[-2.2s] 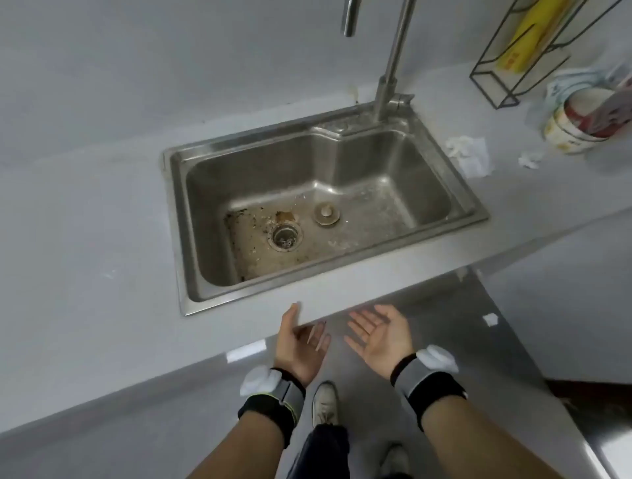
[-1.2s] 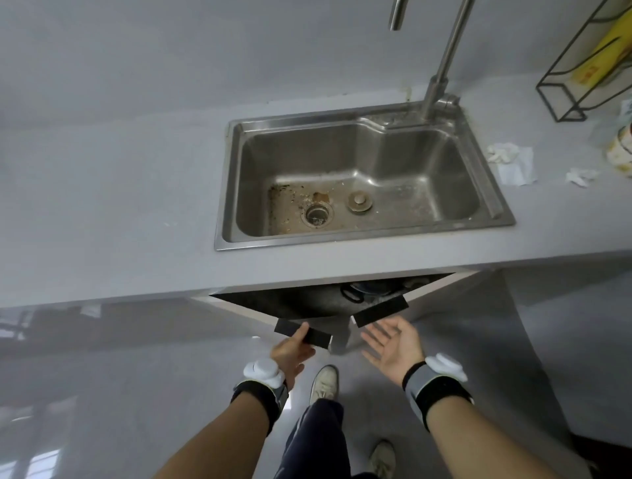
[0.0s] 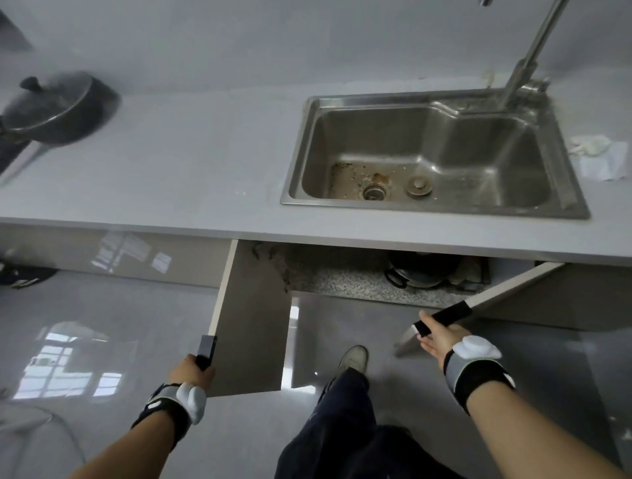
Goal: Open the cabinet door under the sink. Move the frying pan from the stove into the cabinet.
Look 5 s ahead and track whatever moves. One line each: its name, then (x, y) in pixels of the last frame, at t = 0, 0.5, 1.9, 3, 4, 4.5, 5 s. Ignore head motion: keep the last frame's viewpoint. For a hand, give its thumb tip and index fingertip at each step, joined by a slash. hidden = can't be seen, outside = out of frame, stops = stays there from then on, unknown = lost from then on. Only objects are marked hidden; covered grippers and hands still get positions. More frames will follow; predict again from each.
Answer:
beige cabinet door with black handle: (251, 321) (249, 307) stops
beige cabinet door with black handle: (481, 304) (505, 330) (552, 366) stops
dark frying pan with glass lid: (54, 109) (54, 109) (54, 109) (54, 109) (54, 109) (52, 108) (36, 139)
left hand: (215, 370)/(204, 372) (330, 352)/(311, 326) (278, 425)/(273, 393) (12, 311)/(21, 298) outside outside outside
right hand: (420, 312)/(423, 324) (469, 381)/(475, 385) (388, 423)/(411, 387) (67, 288)/(89, 260) (22, 172)/(43, 157) (37, 170)/(56, 161) outside/(4, 190)

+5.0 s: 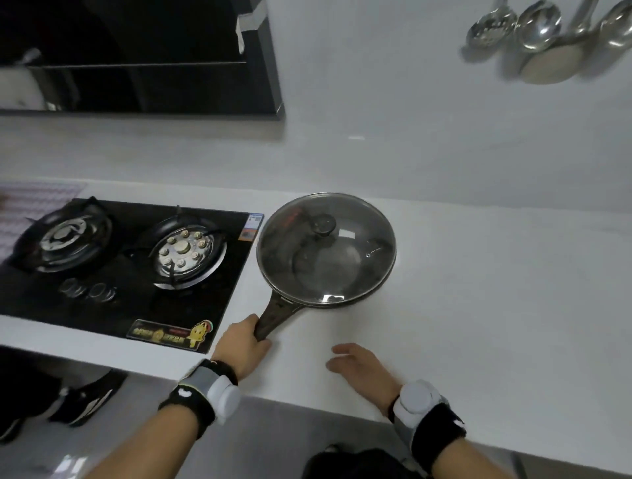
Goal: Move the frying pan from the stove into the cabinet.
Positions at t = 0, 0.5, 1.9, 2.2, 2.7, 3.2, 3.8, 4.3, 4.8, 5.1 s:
dark frying pan with glass lid: (327, 250) (407, 301) hidden hidden hidden hidden outside outside outside outside
left hand: (266, 342)/(258, 339) (300, 377)/(295, 369) outside unknown
right hand: (326, 364)/(329, 353) (313, 343)/(305, 346) outside unknown

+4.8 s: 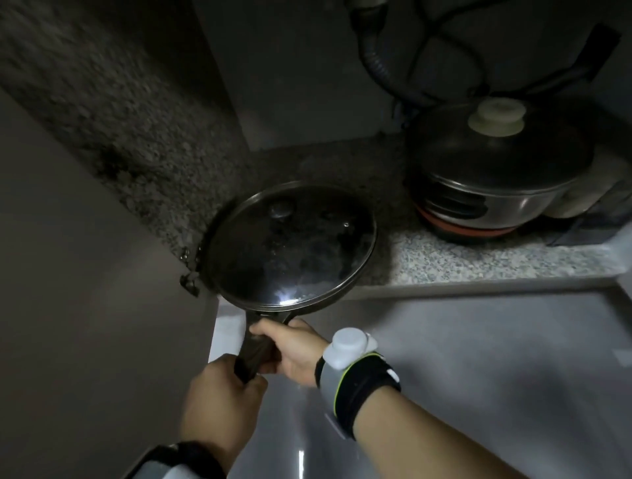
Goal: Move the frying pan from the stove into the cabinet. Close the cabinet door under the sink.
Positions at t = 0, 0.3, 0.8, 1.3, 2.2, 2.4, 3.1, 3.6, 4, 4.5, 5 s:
beige cabinet door with black handle: (89, 316) (89, 316) (89, 316) (89, 316) (89, 316) (89, 316) (89, 316) (89, 316) (89, 316) outside (51, 296)
dark frying pan with glass lid: (288, 248) (300, 224) (307, 216) (331, 177) (295, 122) stops
left hand: (257, 372)/(250, 378) (277, 318)/(267, 325) (296, 325)/(287, 336) (306, 250)/(299, 261) (316, 355)/(289, 342) (327, 478)/(290, 427) unknown
right hand: (248, 328)/(252, 330) (261, 284)/(269, 285) (280, 272)/(278, 277) (346, 257)/(336, 266) (374, 363)/(367, 351) outside unknown

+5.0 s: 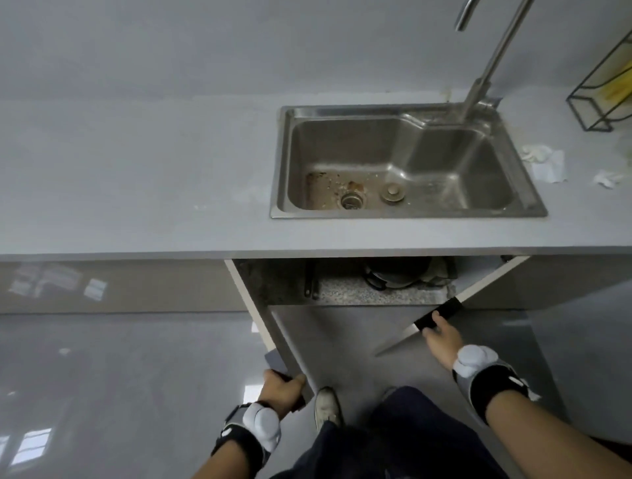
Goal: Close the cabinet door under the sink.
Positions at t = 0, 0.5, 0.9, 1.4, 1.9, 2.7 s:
beige cabinet door with black handle: (269, 331) (291, 309) (286, 302) (321, 304) (320, 302) hidden
beige cabinet door with black handle: (454, 306) (455, 284) (455, 265) (426, 255) (414, 254) hidden
left hand: (304, 382)/(297, 402) (349, 283)/(352, 299) (350, 238)/(368, 260) (358, 219)/(373, 236) (358, 226)/(364, 239) (355, 229)/(357, 250)
right hand: (426, 332)/(434, 315) (441, 285)/(437, 298) (435, 243)/(420, 279) (433, 228)/(408, 257) (430, 230)/(406, 248) (421, 236)/(414, 259)

